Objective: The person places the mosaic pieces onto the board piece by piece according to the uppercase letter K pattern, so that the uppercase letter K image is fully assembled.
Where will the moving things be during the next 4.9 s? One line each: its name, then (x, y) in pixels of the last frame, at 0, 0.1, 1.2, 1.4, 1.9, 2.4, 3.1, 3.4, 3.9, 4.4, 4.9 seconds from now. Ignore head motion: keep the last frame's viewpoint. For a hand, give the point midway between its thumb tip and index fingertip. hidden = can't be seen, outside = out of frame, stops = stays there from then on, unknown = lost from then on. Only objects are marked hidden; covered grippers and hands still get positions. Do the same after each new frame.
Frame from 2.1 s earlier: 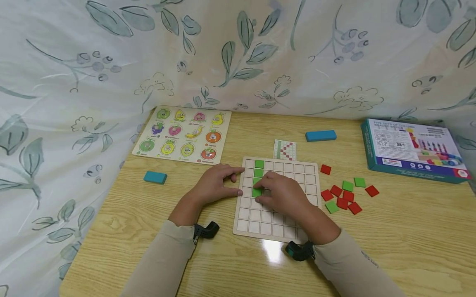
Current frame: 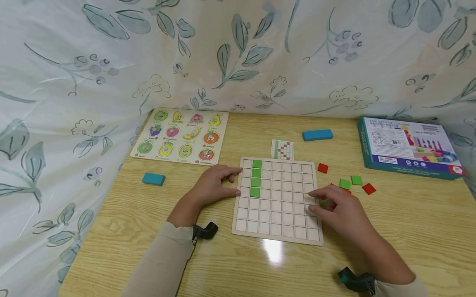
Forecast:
green square mosaic tile: (328, 205) (328, 205) (329, 211) (329, 212) (329, 212) (320, 206) (296, 201) (287, 201) (269, 201) (257, 202) (254, 202)
right hand: (311, 203) (314, 203) (328, 214) (328, 215) (328, 215) (319, 209) (296, 204) (287, 204) (268, 205) (256, 206) (253, 206)

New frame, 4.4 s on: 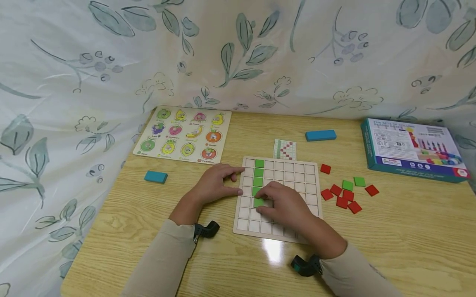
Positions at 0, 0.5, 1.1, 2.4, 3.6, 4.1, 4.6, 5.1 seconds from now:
green square mosaic tile: (347, 185) (347, 185) (347, 185) (347, 185) (346, 184) (345, 179) stops
right hand: (258, 206) (255, 206) (256, 207) (306, 196) (351, 187) (348, 183) (346, 180) (344, 179)

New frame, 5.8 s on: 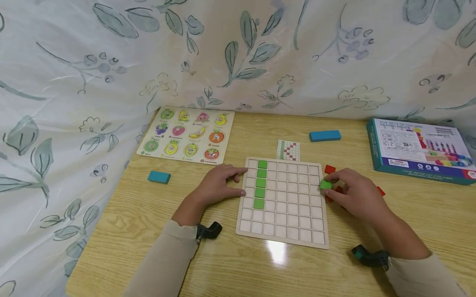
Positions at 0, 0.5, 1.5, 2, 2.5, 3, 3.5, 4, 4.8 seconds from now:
green square mosaic tile: (326, 185) (305, 196) (281, 206) (268, 213) (261, 216) stops
right hand: (327, 188) (307, 199) (281, 210) (267, 217) (260, 219) (258, 219) (258, 219) (262, 219) (288, 208)

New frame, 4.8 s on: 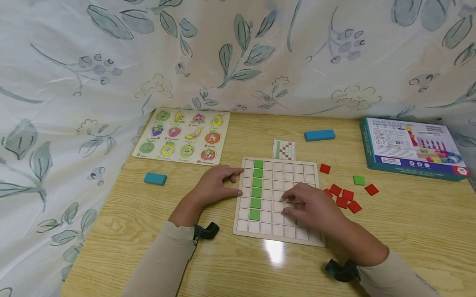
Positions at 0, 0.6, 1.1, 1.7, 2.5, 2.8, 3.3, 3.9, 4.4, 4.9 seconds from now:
green square mosaic tile: (358, 180) (358, 180) (358, 180) (358, 180) (358, 179) (358, 179) (349, 180) (328, 187) (311, 198) (295, 205)
right hand: (285, 207) (308, 197) (334, 188) (354, 184) (360, 182) (360, 182) (350, 182) (329, 190) (311, 200) (295, 209)

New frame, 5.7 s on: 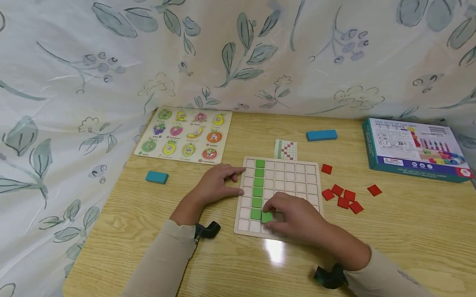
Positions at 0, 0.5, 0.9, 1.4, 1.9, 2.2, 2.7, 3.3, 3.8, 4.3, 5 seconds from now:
green square mosaic tile: (267, 217) (258, 225) stops
right hand: (266, 221) (257, 228) (256, 230) (255, 231) (255, 230) (257, 230) (274, 223) (299, 217) (324, 212) (348, 208) (356, 207)

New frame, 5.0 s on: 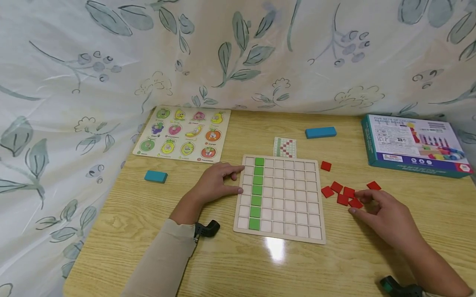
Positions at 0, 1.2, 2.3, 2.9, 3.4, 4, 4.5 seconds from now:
red square mosaic tile: (356, 203) (345, 191) (314, 169) (302, 165) stops
right hand: (356, 204) (345, 193) (313, 171) (301, 166) (300, 166) (300, 164) (311, 163)

